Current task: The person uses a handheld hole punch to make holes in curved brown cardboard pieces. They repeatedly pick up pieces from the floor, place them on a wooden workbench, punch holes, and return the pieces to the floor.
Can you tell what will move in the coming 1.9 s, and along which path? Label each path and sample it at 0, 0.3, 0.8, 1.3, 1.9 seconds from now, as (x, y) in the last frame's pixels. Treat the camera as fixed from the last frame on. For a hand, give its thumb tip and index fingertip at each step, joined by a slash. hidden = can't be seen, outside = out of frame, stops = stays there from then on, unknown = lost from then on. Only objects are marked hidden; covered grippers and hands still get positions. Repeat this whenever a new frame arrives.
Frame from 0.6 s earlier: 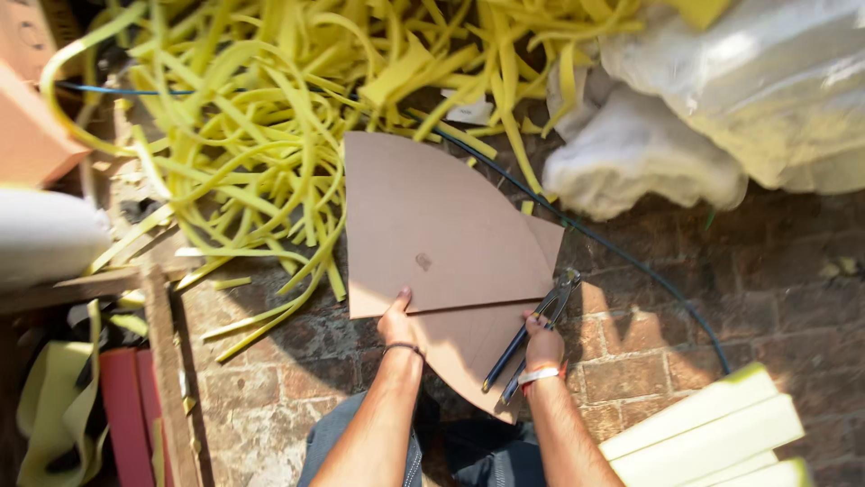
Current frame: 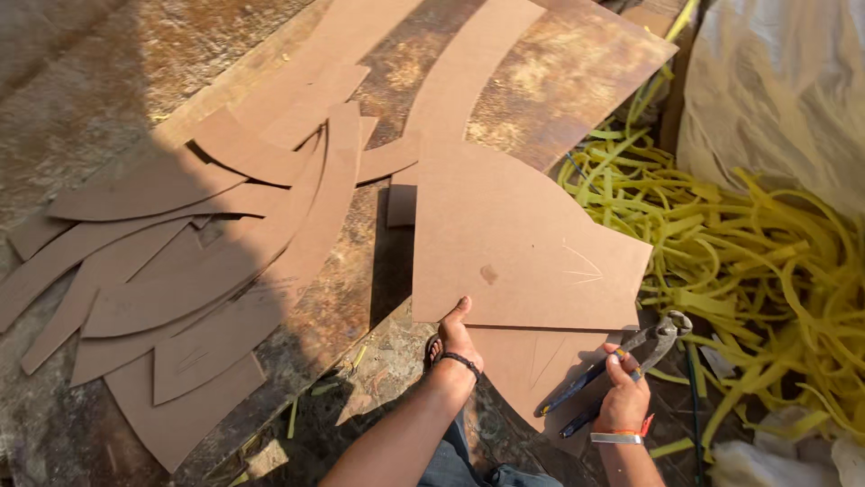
stack of fan-shaped brown cardboard pieces: (520, 271) (457, 208) (325, 166) (252, 109) (252, 109)
black metal pincers: (629, 368) (564, 274) (445, 155) (531, 195) (433, 179)
left hand: (463, 298)/(461, 303) (407, 229)/(415, 238) (264, 176)/(283, 176) (382, 183)/(358, 176) (333, 257)/(299, 235)
right hand: (612, 361)/(607, 352) (550, 268)/(547, 259) (437, 156)/(430, 156) (518, 195)/(514, 199) (422, 189)/(419, 189)

